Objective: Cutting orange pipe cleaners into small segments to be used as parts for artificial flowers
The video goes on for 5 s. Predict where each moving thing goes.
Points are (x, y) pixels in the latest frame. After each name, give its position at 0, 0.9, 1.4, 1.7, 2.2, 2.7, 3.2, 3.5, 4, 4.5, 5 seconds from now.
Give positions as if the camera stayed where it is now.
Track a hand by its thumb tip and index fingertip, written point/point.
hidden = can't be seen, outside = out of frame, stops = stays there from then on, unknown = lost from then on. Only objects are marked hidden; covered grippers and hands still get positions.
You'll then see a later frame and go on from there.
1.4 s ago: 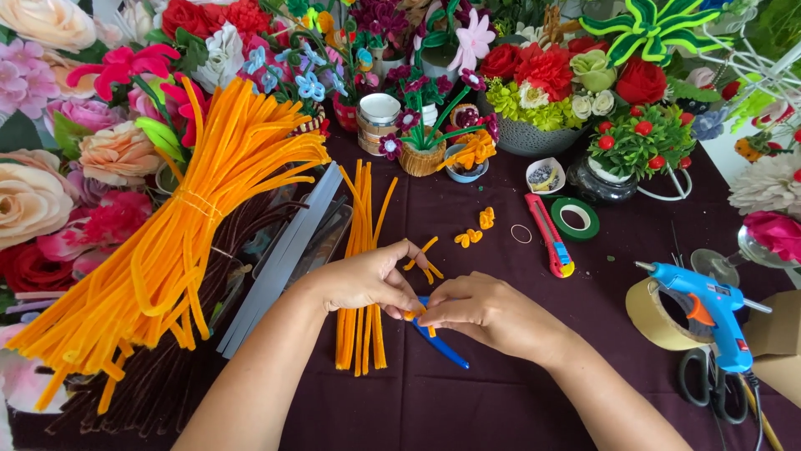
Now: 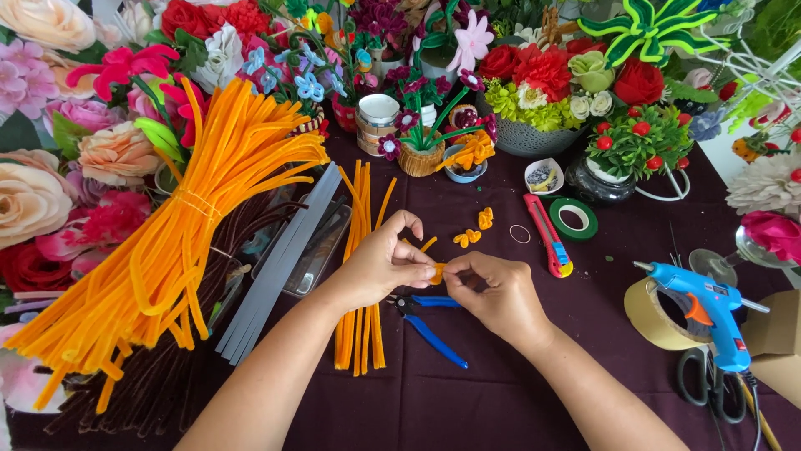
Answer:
short orange pipe cleaner piece: (438, 271) (441, 263) (442, 259) (444, 257) (446, 251) (450, 243) (452, 244) (453, 245) (451, 241) (453, 248) (452, 250)
left hand: (431, 274)/(425, 239) (430, 266)/(423, 236) (432, 256)/(421, 232) (436, 257)/(423, 230) (441, 246)/(421, 220) (441, 247)/(416, 229) (445, 254)/(422, 228) (447, 257)/(427, 230) (445, 254)/(422, 224) (452, 256)/(455, 240) (453, 259)/(455, 255)
right hand: (443, 276)/(442, 274) (451, 258)/(447, 257) (453, 256)/(449, 263) (454, 252)/(447, 261) (463, 241)/(450, 251) (446, 250)/(446, 245) (458, 243)/(456, 243) (457, 245)/(456, 244) (457, 249)/(455, 245) (462, 250)/(456, 254) (461, 257)/(457, 254)

